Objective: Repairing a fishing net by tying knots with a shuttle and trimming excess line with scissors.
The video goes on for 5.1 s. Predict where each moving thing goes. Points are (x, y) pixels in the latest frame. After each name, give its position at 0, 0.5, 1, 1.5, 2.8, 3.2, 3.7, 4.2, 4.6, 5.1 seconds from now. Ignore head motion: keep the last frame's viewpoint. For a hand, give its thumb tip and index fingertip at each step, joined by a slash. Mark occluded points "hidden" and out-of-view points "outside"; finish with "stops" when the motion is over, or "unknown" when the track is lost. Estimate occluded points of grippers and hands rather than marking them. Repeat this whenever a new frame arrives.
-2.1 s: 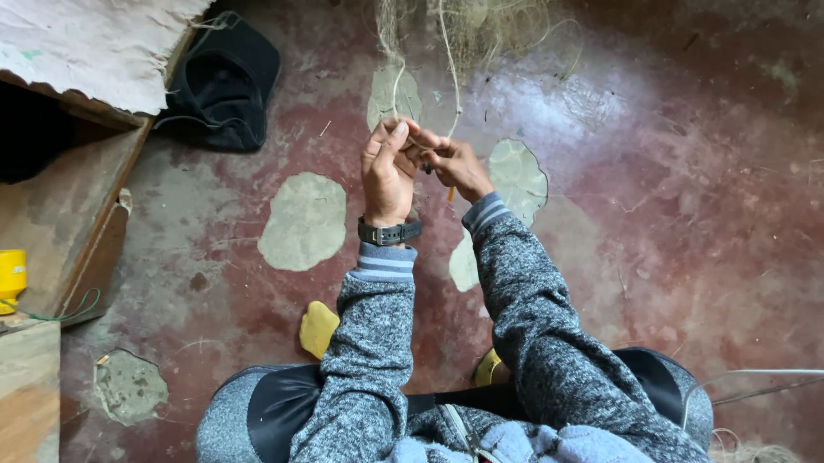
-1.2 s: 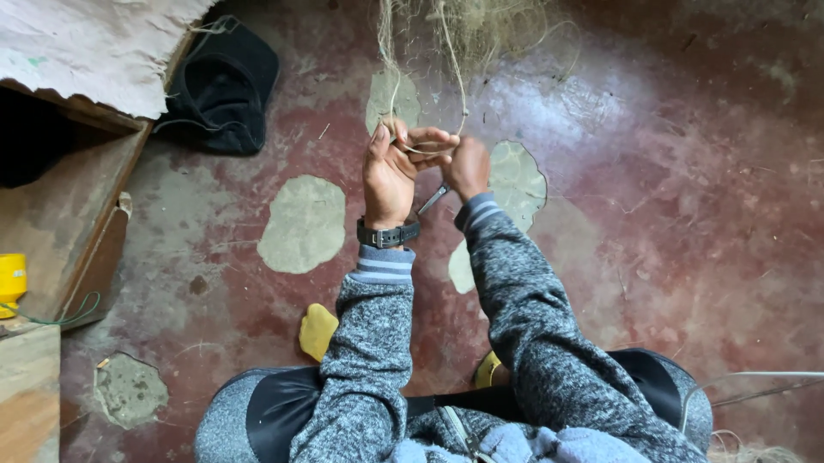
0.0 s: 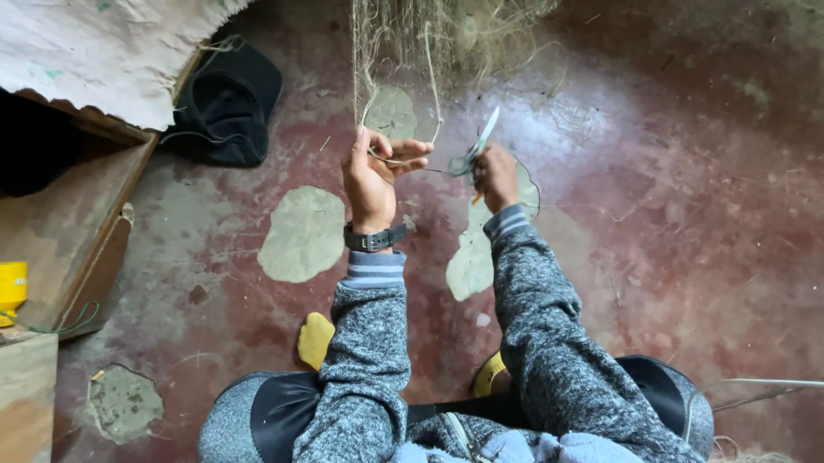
black-handled scissors: (478, 147) (443, 61) (488, 95) (519, 110) (534, 114) (488, 183) (468, 204) (458, 194) (523, 180) (480, 132)
orange netting shuttle: (478, 198) (481, 132) (499, 152) (527, 158) hidden hidden (512, 245) (500, 236) hidden hidden
fishing net with edge cord: (399, 62) (394, 48) (385, 44) (418, 52) (404, 41) (399, 45) (398, 50) (396, 53) (386, 48) (395, 50)
left hand: (357, 125)/(384, 155) (369, 141)/(395, 165) (357, 146)/(360, 148) (391, 109)/(401, 129) (391, 125)/(408, 135) (388, 129)/(403, 130) (376, 134)/(397, 133) (369, 134)/(388, 132) (376, 141)/(390, 140) (386, 154)/(403, 151)
right hand: (482, 147)/(480, 156) (442, 89)/(415, 58) (467, 120)/(448, 104) (490, 136)/(481, 121) (518, 104)/(506, 92) (469, 179)/(475, 210) (461, 210)/(452, 213) (474, 223)/(454, 190) (546, 212)/(540, 177) (510, 158)/(512, 126)

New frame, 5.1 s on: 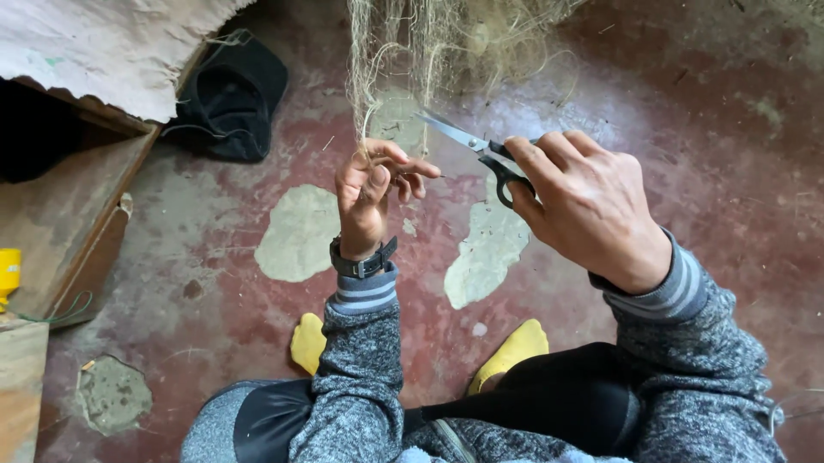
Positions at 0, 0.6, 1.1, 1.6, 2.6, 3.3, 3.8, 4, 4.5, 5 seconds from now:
black-handled scissors: (482, 149) (480, 141) (482, 145) (490, 185) (487, 171) (429, 134) (464, 142) (468, 147) (486, 167) (490, 195)
orange netting shuttle: hidden hidden hidden hidden (560, 233) (462, 202) (486, 191) (500, 178) hidden hidden
left hand: (382, 169)/(400, 164) (395, 176)/(410, 168) (399, 177)/(412, 169) (396, 176)/(405, 165) (412, 183)/(421, 179) (420, 151)/(423, 145) (413, 149)/(420, 139) (414, 148)/(419, 141) (409, 149)/(419, 148) (414, 154)/(424, 155)
right hand: (511, 176)/(514, 144) (512, 172)/(515, 140) (515, 171)/(518, 151) (515, 227)/(503, 190) (517, 199)/(494, 186) (440, 186)/(420, 127) (463, 193)/(456, 154) (469, 201)/(463, 158) (506, 208)/(477, 155) (516, 228)/(490, 203)

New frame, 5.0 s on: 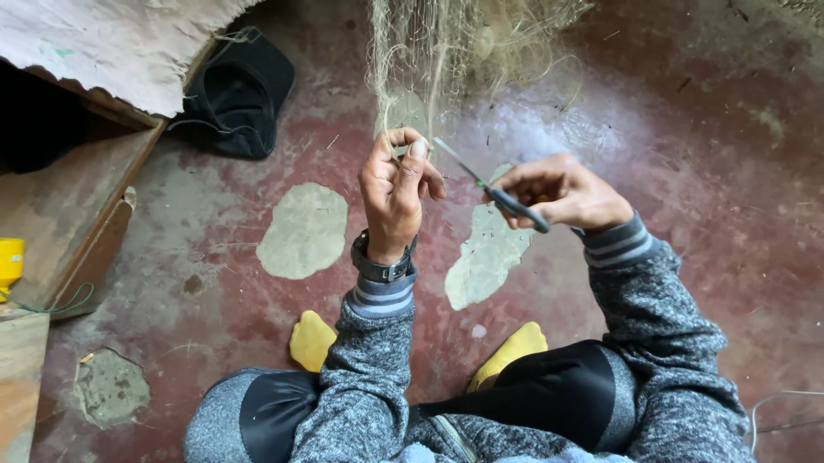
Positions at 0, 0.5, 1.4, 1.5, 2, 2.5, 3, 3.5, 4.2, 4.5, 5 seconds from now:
black-handled scissors: (491, 190) (473, 179) (499, 185) (529, 189) (498, 230) stops
orange netting shuttle: hidden hidden hidden hidden hidden (520, 158) (551, 158) (517, 142) outside outside outside
fishing net with edge cord: (412, 58) (416, 56) (413, 50) (409, 48) (417, 49) outside outside outside outside outside outside
left hand: (417, 147)/(427, 149) (422, 149)/(430, 151) (407, 146)/(423, 147) (397, 144)/(416, 145) (377, 145)/(389, 146) (430, 126)/(439, 131) (423, 60)/(455, 53) (424, 61)/(431, 55) (439, 60)/(445, 53) (452, 65)/(458, 41) (416, 52)/(445, 27)
right hand: (516, 223)/(490, 198) (502, 215)/(479, 189) (522, 222)/(501, 188) (544, 221)/(522, 184) (513, 235)/(519, 235) (501, 83)/(483, 87) (522, 68)/(513, 108) (491, 66)/(484, 90) outside outside outside

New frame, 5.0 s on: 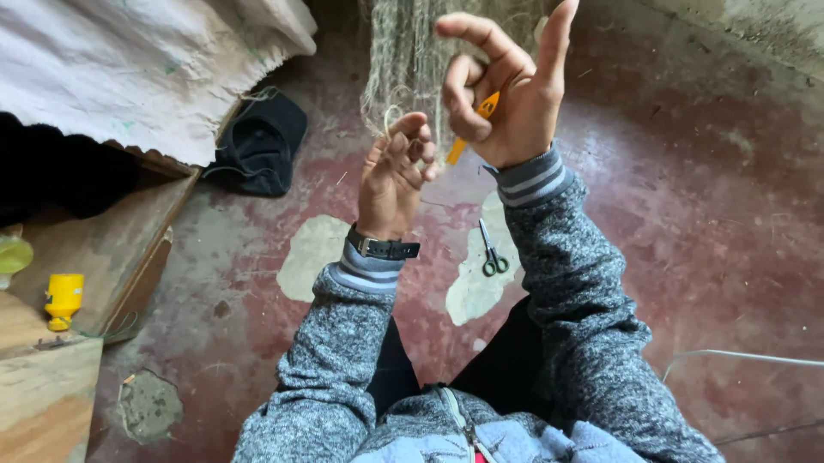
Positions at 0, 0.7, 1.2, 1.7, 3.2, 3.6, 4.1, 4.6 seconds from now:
orange netting shuttle: (474, 125) (458, 153) (465, 171) (470, 185) (511, 146) (474, 145) (463, 172) (509, 102)
fishing net with edge cord: (412, 62) (400, 60) (403, 60) (403, 64) (417, 83) (394, 82) (383, 92) (392, 96)
left hand: (400, 141)/(421, 120) (399, 138)/(405, 134) (391, 127)/(398, 126) (382, 131)/(389, 138) (407, 143)/(410, 151) (370, 132)/(375, 148) (345, 132)/(356, 145) (376, 150)/(380, 170)
right hand: (567, 23)/(432, 30) (515, 46)/(395, 93) (402, 135)/(402, 124) (449, 124)/(452, 128) (515, 137)/(505, 95) (475, 155)/(462, 127) (472, 181)/(454, 158) (516, 135)/(509, 97)

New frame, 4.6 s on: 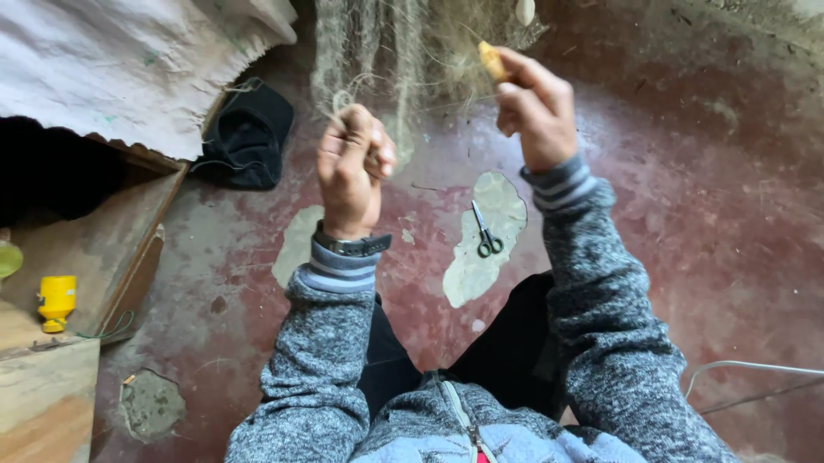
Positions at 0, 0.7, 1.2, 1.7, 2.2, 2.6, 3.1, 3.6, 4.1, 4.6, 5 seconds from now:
orange netting shuttle: (493, 63) (390, 98) (396, 111) (395, 105) (405, 186) (446, 123) (435, 115) (454, 117) (488, 132) (508, 144) (464, 152)
fishing net with edge cord: (373, 58) (369, 47) (382, 36) (396, 26) (393, 38) (403, 35) (407, 33) (410, 31) (407, 35) (406, 38) (404, 42)
left hand: (361, 115)/(366, 137) (362, 122)/(368, 132) (370, 126)/(372, 137) (385, 125)/(392, 136) (382, 125)/(391, 129) (393, 120)/(401, 125) (407, 117)/(414, 125) (414, 117)/(421, 124) (411, 122)/(419, 129) stops
right hand: (501, 98)/(492, 59) (397, 98)/(393, 101) (407, 104)/(389, 101) (390, 103)/(379, 90) (380, 232)/(380, 244) (462, 128)/(446, 119) (444, 112)/(436, 102) (444, 121)/(432, 105) (488, 131)/(476, 127) (515, 133)/(505, 128) (441, 159)/(436, 153)

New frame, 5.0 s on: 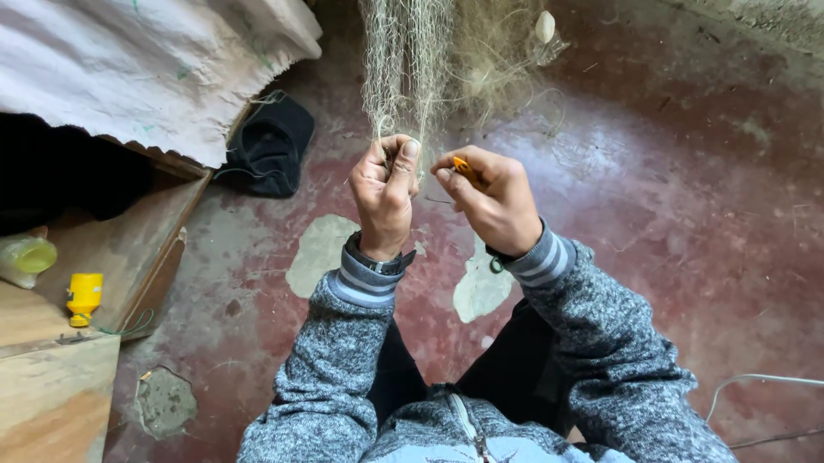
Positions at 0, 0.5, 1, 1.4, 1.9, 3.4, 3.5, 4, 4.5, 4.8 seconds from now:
orange netting shuttle: (463, 168) (457, 201) (452, 144) (483, 145) (474, 158) (467, 174) (467, 176) (470, 225) (473, 216) (458, 256)
fishing net with edge cord: (407, 62) (401, 65) (405, 69) (406, 63) (409, 64) (417, 72) (419, 73) (407, 77) (401, 79) (401, 81)
left hand: (409, 142)/(418, 149) (405, 144)/(413, 150) (401, 149)/(412, 149) (385, 142)/(394, 145) (386, 141)/(395, 149) (409, 153)/(415, 158) (413, 154)/(419, 160) (395, 157)/(404, 160) (389, 159)/(398, 163) (387, 159)/(398, 164)
right hand: (440, 174)/(435, 168) (443, 201)/(422, 198) (441, 149)/(437, 136) (456, 154)/(457, 161) (451, 170)/(454, 174) (454, 177)/(444, 177) (450, 178)/(442, 176) (444, 215)/(433, 211) (444, 203)/(435, 198) (442, 235)/(432, 224)

